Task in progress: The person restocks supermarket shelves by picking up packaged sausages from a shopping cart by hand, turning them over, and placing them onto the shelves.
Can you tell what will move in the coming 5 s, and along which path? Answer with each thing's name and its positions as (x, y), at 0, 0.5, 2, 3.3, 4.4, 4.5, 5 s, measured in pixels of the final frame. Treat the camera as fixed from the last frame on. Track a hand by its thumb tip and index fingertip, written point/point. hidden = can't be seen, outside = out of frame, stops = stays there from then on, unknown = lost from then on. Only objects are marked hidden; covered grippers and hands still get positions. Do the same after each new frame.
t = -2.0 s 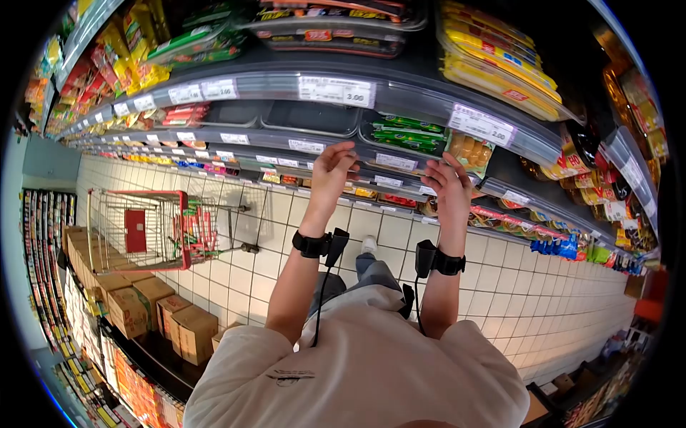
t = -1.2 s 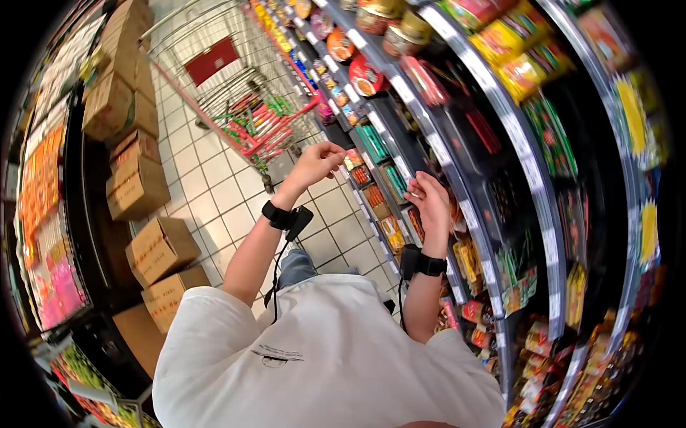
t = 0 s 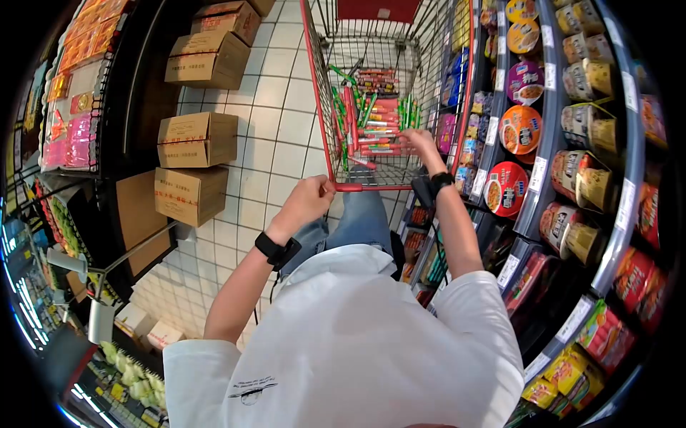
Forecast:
pink-red packaged sausage: (377, 148) (377, 148) (399, 133) (404, 343) outside outside outside
left hand: (329, 189)/(329, 192) (388, 126)/(386, 129) (401, 137)/(394, 131) (364, 371)/(380, 357) outside outside outside
right hand: (403, 128)/(400, 132) (392, 115)/(389, 119) (415, 114)/(409, 119) (441, 396)/(458, 379) outside outside outside

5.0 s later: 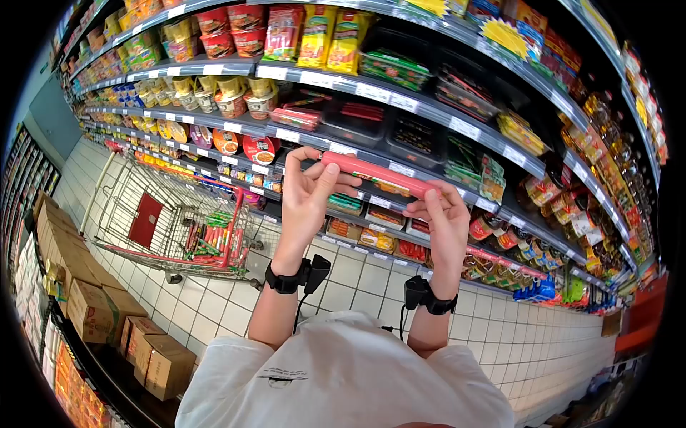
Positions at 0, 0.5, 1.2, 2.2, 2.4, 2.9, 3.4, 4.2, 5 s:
pink-red packaged sausage: (378, 175) (256, 145) (288, 106) (293, 114) (293, 114) (293, 114) (293, 114) hidden hidden
left hand: (333, 161)/(324, 150) (209, 143)/(205, 140) (259, 105)/(259, 97) (246, 108)/(248, 104) (219, 125)/(222, 120) (181, 217)/(185, 216) (195, 277)/(200, 278) (193, 219)/(197, 223) (204, 212)/(204, 214)
right hand: (430, 189)/(427, 179) (289, 140)/(289, 135) (302, 101)/(308, 102) (281, 94)/(286, 95) (255, 103)/(256, 104) (209, 180)/(209, 184) (214, 222)/(218, 225) (210, 211)/(212, 213) (216, 216)/(220, 217)

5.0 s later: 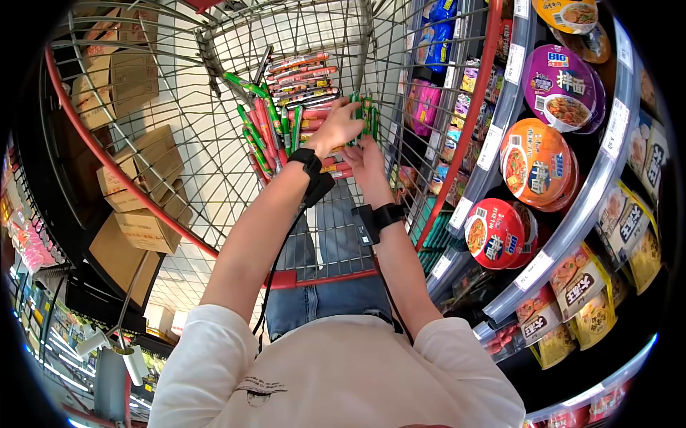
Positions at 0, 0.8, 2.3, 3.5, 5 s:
green packaged sausage: (356, 119) (351, 151) outside outside outside
left hand: (362, 119)/(357, 100) (348, 201)/(345, 171) outside outside outside
right hand: (359, 138)/(362, 129) (344, 173)/(361, 144) outside outside outside/(387, 421)

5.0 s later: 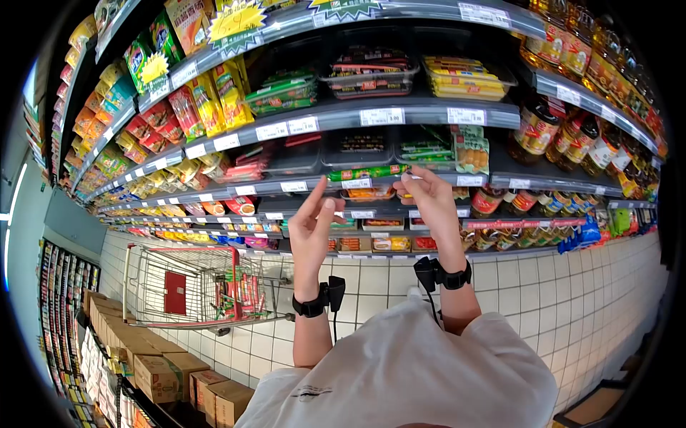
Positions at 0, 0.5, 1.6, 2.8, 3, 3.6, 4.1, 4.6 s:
green packaged sausage: (369, 172) (416, 146) (419, 161) hidden hidden hidden hidden hidden
left hand: (332, 199)/(326, 177) (390, 156)/(383, 145) (355, 201)/(358, 197) (206, 363)/(209, 357) (198, 341)/(204, 337) (218, 302)/(223, 302) (234, 296)/(237, 300) (231, 296)/(236, 299)
right hand: (406, 172)/(410, 165) (429, 153)/(442, 149) (393, 173)/(393, 178) (201, 308)/(208, 309) (200, 297)/(205, 298) (212, 290)/(216, 293) (219, 298)/(224, 298) (223, 301)/(230, 302)

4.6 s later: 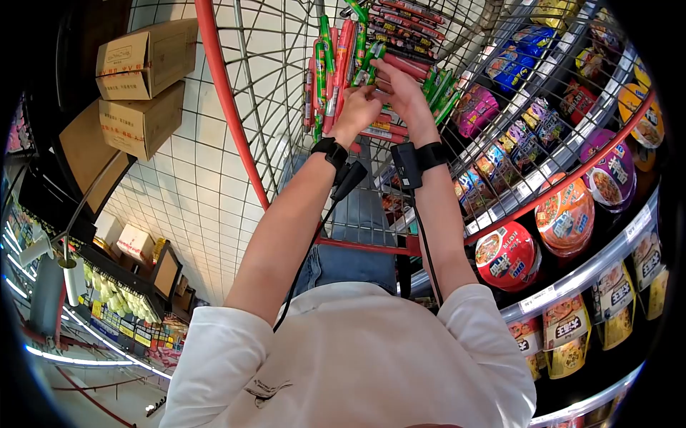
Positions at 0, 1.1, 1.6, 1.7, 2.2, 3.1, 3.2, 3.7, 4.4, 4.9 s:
green packaged sausage: (372, 66) (345, 303) (260, 415) (248, 411) (185, 416) (165, 421) (162, 414) (157, 406) outside (269, 427)
left hand: (381, 97)/(373, 84) (304, 387)/(312, 386) outside outside outside/(171, 427) outside outside (159, 414)/(155, 412) outside outside
right hand: (379, 58)/(371, 60) (344, 353)/(351, 319) outside outside outside outside outside outside/(170, 423) outside outside

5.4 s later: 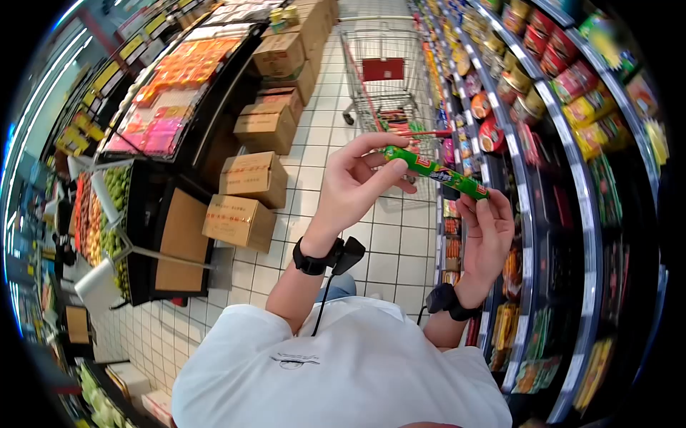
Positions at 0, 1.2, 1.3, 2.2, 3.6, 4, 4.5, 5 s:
green packaged sausage: (436, 173) (414, 286) (417, 294) (496, 336) (540, 307) (540, 307) (540, 307) hidden
left hand: (398, 164)/(401, 140) (360, 255)/(377, 240) (365, 260)/(382, 248) (506, 319)/(523, 303) (557, 294)/(552, 292) (551, 316)/(549, 313) (511, 307)/(506, 306) (456, 182)/(453, 185)
right hand: (481, 199)/(485, 183) (403, 341)/(429, 335) (405, 348)/(431, 341) (508, 386)/(510, 377) (551, 324)/(551, 336) (543, 343)/(545, 344) (520, 357)/(512, 355) (513, 244)/(506, 243)

